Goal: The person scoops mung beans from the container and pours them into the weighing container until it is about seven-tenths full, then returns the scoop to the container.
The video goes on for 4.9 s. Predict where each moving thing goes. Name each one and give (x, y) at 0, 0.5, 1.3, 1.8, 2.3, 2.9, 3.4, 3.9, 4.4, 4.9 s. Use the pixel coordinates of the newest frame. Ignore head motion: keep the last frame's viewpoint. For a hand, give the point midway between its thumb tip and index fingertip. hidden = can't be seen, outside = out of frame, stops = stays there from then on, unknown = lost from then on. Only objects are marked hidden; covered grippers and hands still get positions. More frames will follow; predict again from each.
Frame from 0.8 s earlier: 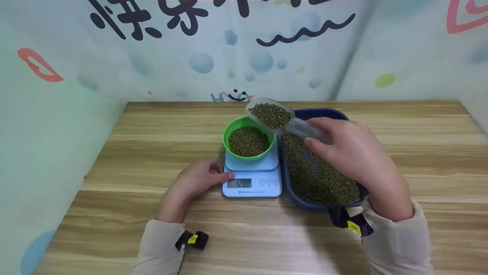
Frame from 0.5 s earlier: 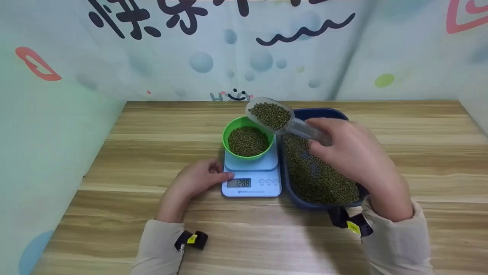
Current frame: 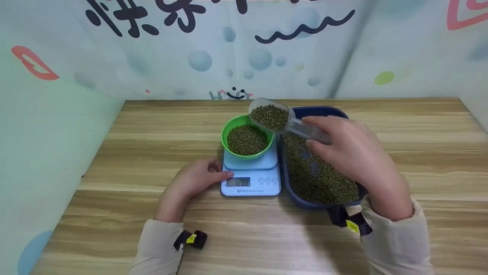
clear plastic scoop: (282, 120) (282, 121) (281, 121) (280, 121) (282, 121) (272, 130) (265, 133) (267, 130) (273, 124) (263, 128)
right hand: (304, 126) (303, 127) (302, 129) (302, 128) (305, 128) (292, 136) (287, 140) (288, 138) (292, 134) (283, 137)

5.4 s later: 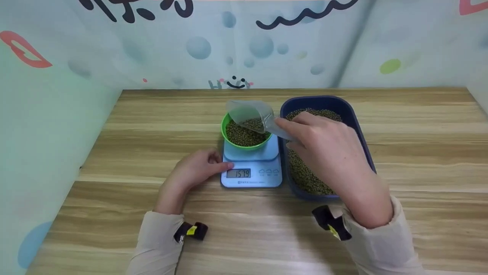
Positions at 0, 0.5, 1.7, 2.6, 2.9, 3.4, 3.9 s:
clear plastic scoop: (261, 118) (273, 113) (274, 114) (276, 119) (269, 125) (273, 123) (297, 113)
right hand: (282, 128) (293, 124) (296, 123) (300, 128) (294, 134) (299, 133) (323, 118)

